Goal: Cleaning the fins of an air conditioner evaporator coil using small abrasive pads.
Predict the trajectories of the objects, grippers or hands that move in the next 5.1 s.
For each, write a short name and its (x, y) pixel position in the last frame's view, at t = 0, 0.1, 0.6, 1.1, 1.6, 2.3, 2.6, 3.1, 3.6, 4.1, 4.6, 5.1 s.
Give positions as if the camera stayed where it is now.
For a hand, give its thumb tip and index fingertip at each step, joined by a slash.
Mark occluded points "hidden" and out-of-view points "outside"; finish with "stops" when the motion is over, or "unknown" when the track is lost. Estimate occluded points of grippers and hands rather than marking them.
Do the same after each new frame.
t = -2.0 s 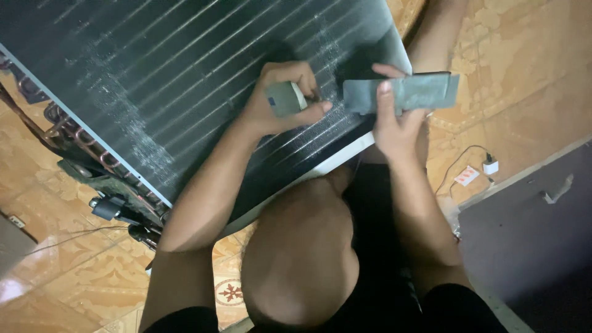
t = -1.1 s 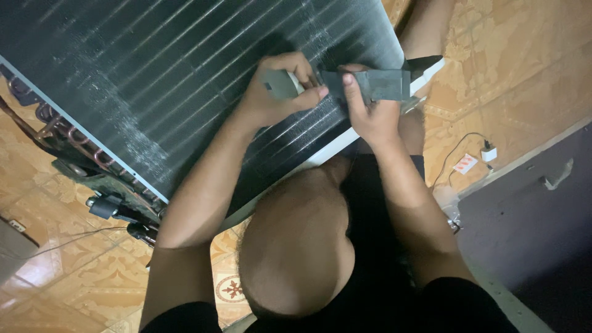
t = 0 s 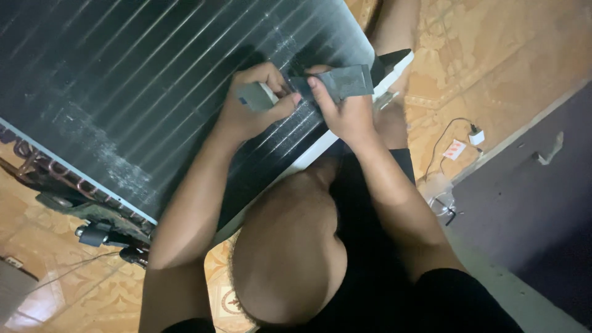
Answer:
small gray pad with white band and blue mark: (260, 96) (261, 96) (259, 95) (254, 95) (262, 100) (252, 96) (249, 94) (263, 104) (262, 101) (261, 106) (267, 118) (247, 102)
long gray folded abrasive pad: (335, 84) (335, 83) (333, 85) (333, 82) (335, 82) (340, 95) (343, 101) (344, 99) (345, 96) (349, 93) (342, 100) (329, 95)
left hand: (298, 101)/(279, 100) (300, 99)/(280, 99) (296, 96)/(280, 96) (293, 94)/(277, 95) (297, 99)/(280, 104) (291, 101)/(270, 102) (291, 96)/(271, 98) (301, 111)/(289, 108) (302, 111)/(281, 108) (295, 123)/(276, 118) (286, 153)/(289, 128) (280, 128)/(272, 119)
right hand: (313, 83)/(312, 74) (312, 82)/(312, 74) (311, 82)/(313, 86) (311, 81)/(318, 83) (312, 79)/(316, 79) (316, 91)/(314, 83) (321, 87)/(319, 75) (321, 90)/(314, 87) (323, 87)/(329, 78) (332, 92)/(339, 78) (325, 96)/(327, 86) (319, 84)/(317, 79)

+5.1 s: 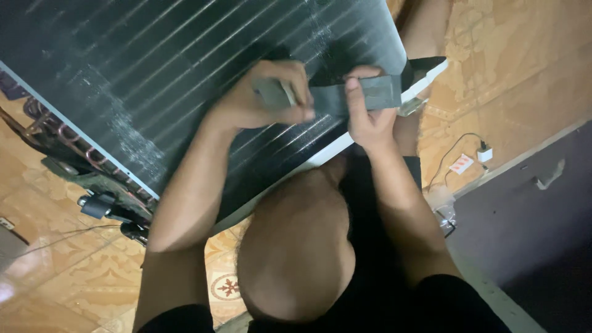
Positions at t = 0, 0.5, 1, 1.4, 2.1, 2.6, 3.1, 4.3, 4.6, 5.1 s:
small gray pad with white band and blue mark: (280, 93) (242, 50) (232, 45) (225, 43) (245, 35) (248, 34) (246, 32) (255, 51) (271, 65) (293, 88)
long gray folded abrasive pad: (361, 96) (377, 16) (359, 8) (354, 3) outside outside outside outside (397, 74) (381, 91)
left hand: (309, 124)/(303, 113) (272, 67)/(257, 38) (260, 59)/(245, 28) (255, 45)/(241, 26) (278, 44)/(259, 14) (274, 45)/(262, 15) (275, 43)/(260, 16) (281, 56)/(260, 44) (301, 76)/(284, 56) (321, 102)/(320, 74)
right hand: (353, 83)/(350, 78) (389, 10)/outside outside (324, 7)/outside outside outside outside outside (368, 68)/(362, 65) (363, 82)/(360, 94)

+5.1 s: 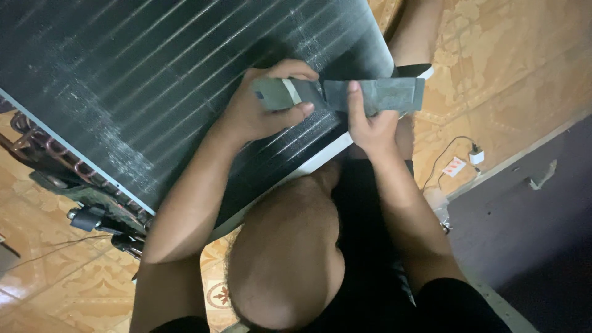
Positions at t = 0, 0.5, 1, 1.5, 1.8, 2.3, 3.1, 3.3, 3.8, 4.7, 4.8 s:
small gray pad with white band and blue mark: (287, 93) (290, 94) (296, 107) (295, 108) (298, 112) (299, 112) (299, 116) (299, 117) (295, 114) (271, 84) (269, 83)
long gray folded abrasive pad: (374, 95) (368, 93) (365, 95) (365, 96) (365, 96) (364, 93) (359, 92) (356, 91) (370, 97) (373, 99) (375, 97)
left hand: (315, 108)/(313, 80) (314, 114)/(319, 84) (322, 120)/(321, 106) (318, 127)/(318, 110) (318, 131)/(319, 113) (317, 131)/(317, 116) (317, 138)/(314, 120) (315, 137)/(312, 122) (316, 135)/(313, 119) (301, 102)/(305, 71) (297, 102)/(297, 89)
right hand: (356, 86)/(354, 98) (350, 84)/(354, 91) (343, 87)/(348, 111) (345, 87)/(349, 109) (346, 86)/(347, 107) (343, 83)/(347, 104) (335, 89)/(343, 95) (329, 95)/(342, 95) (350, 87)/(349, 100) (353, 88)/(350, 87) (351, 90)/(352, 88)

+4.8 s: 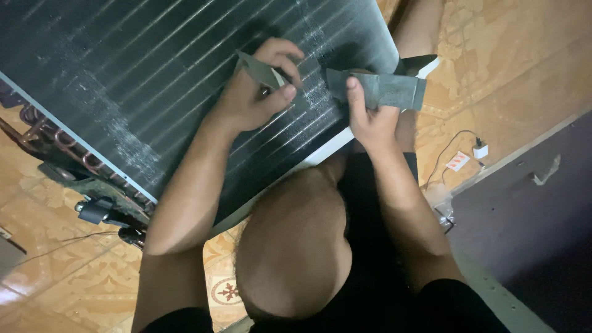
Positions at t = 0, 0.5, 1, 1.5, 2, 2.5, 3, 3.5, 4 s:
small gray pad with white band and blue mark: (268, 75) (283, 93) (288, 102) (286, 104) (284, 103) (281, 102) (283, 98) (276, 95) (277, 94)
long gray folded abrasive pad: (377, 90) (360, 98) (358, 97) (355, 97) (359, 94) (363, 98) (360, 97) (356, 102) (366, 95)
left hand: (297, 94)/(297, 82) (309, 107)/(309, 84) (310, 121)/(303, 102) (309, 124)/(298, 108) (309, 118)/(298, 105) (312, 116)/(297, 108) (305, 115)/(298, 100) (302, 112)/(292, 97) (303, 109)/(294, 98)
right hand: (353, 82)/(354, 81) (337, 87)/(336, 84) (337, 87)/(337, 86) (333, 89)/(333, 84) (333, 92)/(331, 86) (337, 88)/(332, 92) (336, 86)/(338, 80) (334, 92)/(333, 87) (340, 85)/(339, 79)

